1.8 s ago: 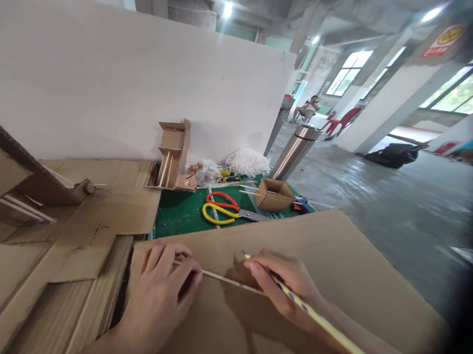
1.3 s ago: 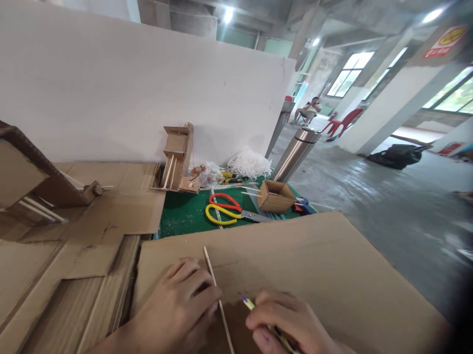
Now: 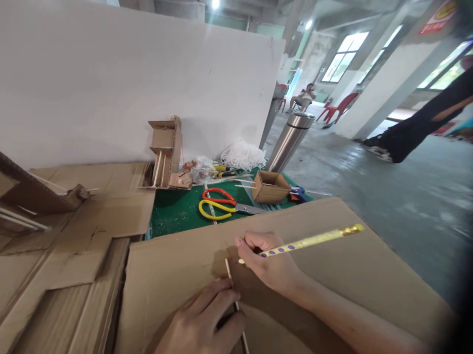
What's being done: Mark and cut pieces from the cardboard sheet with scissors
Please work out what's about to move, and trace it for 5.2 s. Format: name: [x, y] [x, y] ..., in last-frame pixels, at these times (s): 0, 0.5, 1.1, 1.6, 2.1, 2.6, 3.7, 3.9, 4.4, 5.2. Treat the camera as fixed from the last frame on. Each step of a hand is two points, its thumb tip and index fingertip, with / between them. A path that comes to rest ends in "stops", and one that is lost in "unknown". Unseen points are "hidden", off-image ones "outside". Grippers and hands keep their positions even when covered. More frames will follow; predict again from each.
yellow pencil with purple dots: [299, 245] [298, 248] [298, 248] [297, 247] [298, 248] [291, 250] [301, 249] stops
left hand: [234, 318]/[239, 320] [237, 314]/[245, 319] [240, 316]/[245, 319] [239, 315]/[240, 320] [239, 310]/[238, 316] [242, 314]/[233, 310] [240, 314]/[240, 321] [238, 313]/[244, 319] [239, 313]/[249, 318] [242, 316]/[251, 317]
right hand: [237, 240]/[260, 257] [238, 244]/[262, 259] [237, 243]/[261, 259] [235, 244]/[258, 260] [232, 246]/[255, 265] [230, 248]/[250, 271] [237, 245]/[261, 263] [240, 245]/[264, 262] [240, 245]/[265, 260] [239, 248]/[263, 264]

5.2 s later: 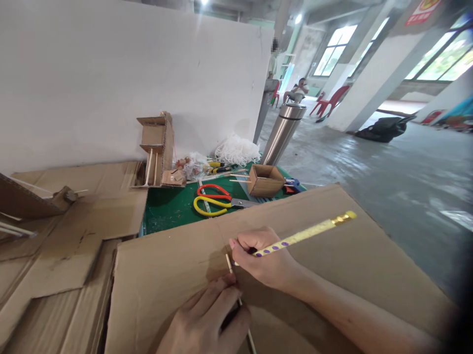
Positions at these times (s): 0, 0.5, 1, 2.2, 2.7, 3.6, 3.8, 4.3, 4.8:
yellow pencil with purple dots: [294, 240] [294, 240] [296, 240] [292, 241] [293, 241] [295, 233] [290, 222] [283, 222] [284, 227]
thin wooden stick: [240, 303] [241, 303] [241, 302] [241, 305] [238, 303] [245, 318] [221, 300] [174, 288] [171, 289]
left hand: [236, 311]/[247, 312] [238, 308]/[246, 310] [235, 307]/[246, 309] [237, 311]/[245, 312] [236, 313]/[242, 314] [221, 310]/[224, 311] [201, 314]/[206, 305] [155, 291]/[162, 301] [152, 292]/[156, 302]
right hand: [232, 243]/[257, 257] [232, 243]/[257, 258] [232, 242]/[258, 256] [231, 242]/[256, 255] [230, 243]/[255, 256] [232, 234]/[256, 255] [236, 225]/[252, 247] [233, 224]/[249, 246] [228, 232]/[247, 253]

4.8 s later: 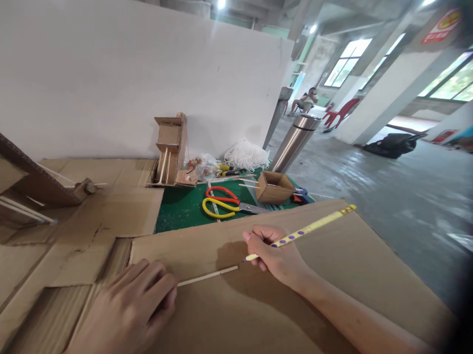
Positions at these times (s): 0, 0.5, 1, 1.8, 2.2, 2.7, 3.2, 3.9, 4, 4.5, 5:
yellow pencil with purple dots: [299, 234] [303, 240] [298, 276] [298, 280] stops
left hand: [168, 285]/[170, 295] [170, 280]/[172, 289] [164, 278]/[172, 286] [172, 277]/[175, 283] stops
right hand: [242, 234]/[260, 256] [242, 235]/[250, 259] [240, 269]/[231, 261] stops

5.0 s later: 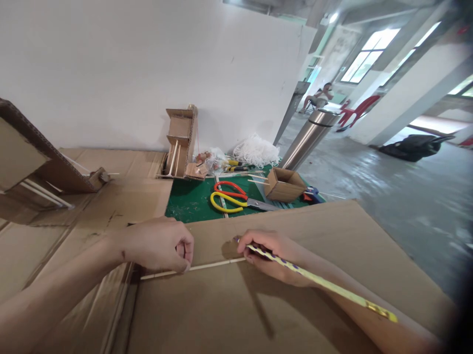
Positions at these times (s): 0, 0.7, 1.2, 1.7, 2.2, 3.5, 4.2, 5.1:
yellow pencil with purple dots: [310, 276] [309, 276] [330, 247] [318, 249] [315, 251] [305, 254] [277, 234] [283, 235]
right hand: [249, 260]/[241, 256] [249, 260]/[241, 255] [258, 226]/[251, 247] [244, 239]/[273, 259] [242, 241]/[271, 259] [234, 248]/[257, 265] [225, 242]/[247, 257] [231, 242]/[252, 260]

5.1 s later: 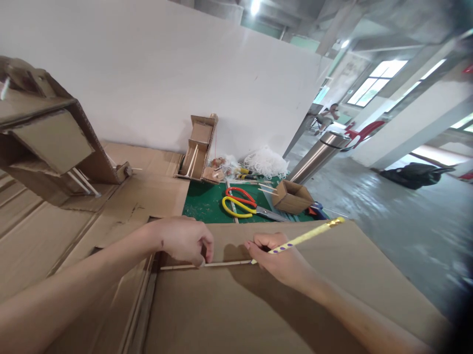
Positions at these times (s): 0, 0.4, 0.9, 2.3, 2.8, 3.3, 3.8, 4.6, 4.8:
yellow pencil with purple dots: [297, 241] [302, 240] [301, 241] [274, 244] [262, 246] [256, 247] [254, 248] [261, 248] [302, 246]
right hand: [247, 243]/[266, 261] [251, 241]/[270, 259] [251, 241]/[269, 261] [227, 246]/[249, 260] [217, 247]/[237, 261] [211, 249]/[230, 263] [207, 249]/[224, 266] [208, 251]/[227, 265] [238, 254]/[251, 268]

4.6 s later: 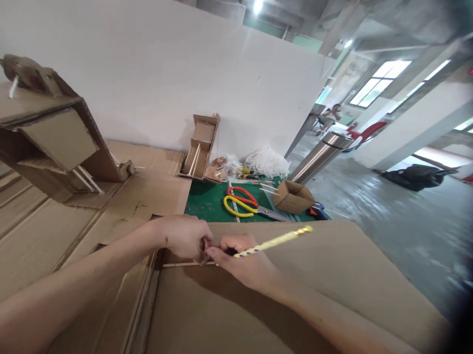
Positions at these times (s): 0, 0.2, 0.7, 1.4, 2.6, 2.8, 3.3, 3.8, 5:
yellow pencil with purple dots: [263, 247] [304, 245] [297, 262] [268, 257] [263, 275] [289, 315] [245, 320] [269, 295] [275, 259]
right hand: [211, 249]/[229, 263] [241, 252]/[253, 266] [248, 245]/[260, 272] [224, 246]/[237, 268] [214, 259]/[231, 278] [221, 291]/[229, 299] [223, 300]/[216, 297] [228, 267]/[227, 288] [236, 241]/[241, 265]

